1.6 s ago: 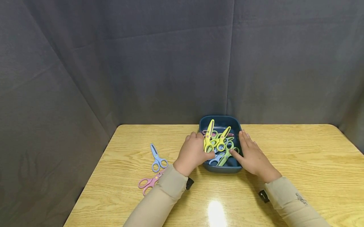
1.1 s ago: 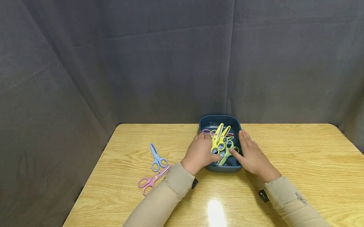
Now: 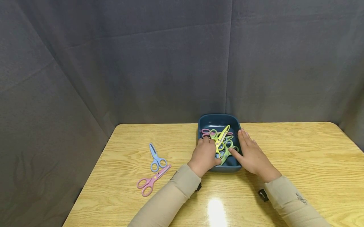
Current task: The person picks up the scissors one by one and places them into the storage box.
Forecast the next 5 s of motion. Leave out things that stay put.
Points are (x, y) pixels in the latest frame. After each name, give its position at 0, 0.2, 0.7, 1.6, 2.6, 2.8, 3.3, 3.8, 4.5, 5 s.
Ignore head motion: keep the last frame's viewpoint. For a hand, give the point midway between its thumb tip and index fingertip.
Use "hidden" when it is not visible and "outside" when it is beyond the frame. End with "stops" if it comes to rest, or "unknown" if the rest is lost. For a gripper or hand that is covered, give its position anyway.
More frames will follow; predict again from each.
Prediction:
yellow scissors: (220, 140) (220, 140) (220, 141) (219, 150) (219, 150) (219, 151) stops
left hand: (215, 150) (215, 150) (216, 151) (217, 151) (217, 149) (216, 148) (210, 147) (199, 149) (173, 160) (158, 168)

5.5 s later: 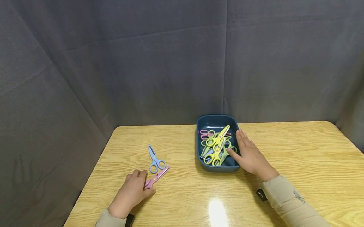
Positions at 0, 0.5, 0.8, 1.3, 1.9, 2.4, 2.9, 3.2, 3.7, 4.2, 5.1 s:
pink scissors: (154, 180) (153, 181) (154, 180) (153, 181) (154, 181) (155, 181) (157, 180) (159, 179) (162, 176) (166, 169) (174, 155)
left hand: (153, 178) (153, 182) (154, 182) (154, 183) (154, 184) (155, 184) (157, 183) (159, 182) (161, 180) (164, 173) (173, 159)

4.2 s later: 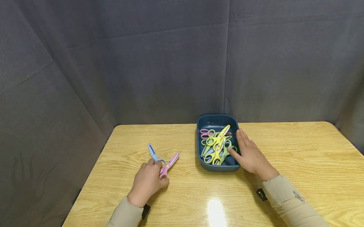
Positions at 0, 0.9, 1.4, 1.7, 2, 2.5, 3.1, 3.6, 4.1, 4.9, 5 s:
pink scissors: (167, 168) (175, 154) (181, 148) (186, 144) (191, 140) (200, 134) (208, 128) (211, 128) (213, 130) stops
left hand: (164, 172) (173, 158) (180, 152) (186, 149) (192, 145) (199, 141) (207, 134) stops

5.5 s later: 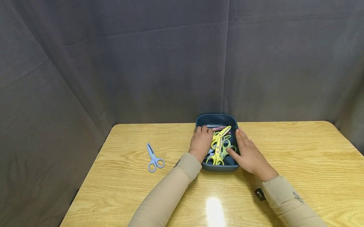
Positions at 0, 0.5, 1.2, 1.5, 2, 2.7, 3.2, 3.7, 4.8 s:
left hand: (208, 131) (208, 131) (209, 130) (206, 129) (198, 132) (183, 140) (170, 147) (162, 151) (161, 158)

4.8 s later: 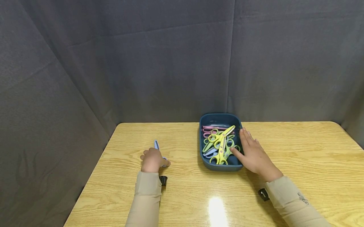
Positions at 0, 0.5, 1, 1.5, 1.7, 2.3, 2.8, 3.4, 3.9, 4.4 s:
blue scissors: (159, 154) (161, 154) (161, 153) (163, 152) (163, 150) (169, 145) (176, 140) (185, 136) (195, 135) (203, 138)
left hand: (165, 157) (166, 159) (167, 158) (169, 157) (169, 155) (174, 150) (181, 148) (189, 143) (197, 142) (203, 144)

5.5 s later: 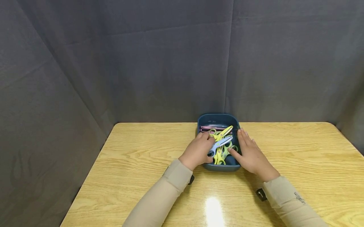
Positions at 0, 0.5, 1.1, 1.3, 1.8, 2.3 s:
blue scissors: (217, 145) (219, 149) (220, 151) (220, 151) (220, 152) (221, 156)

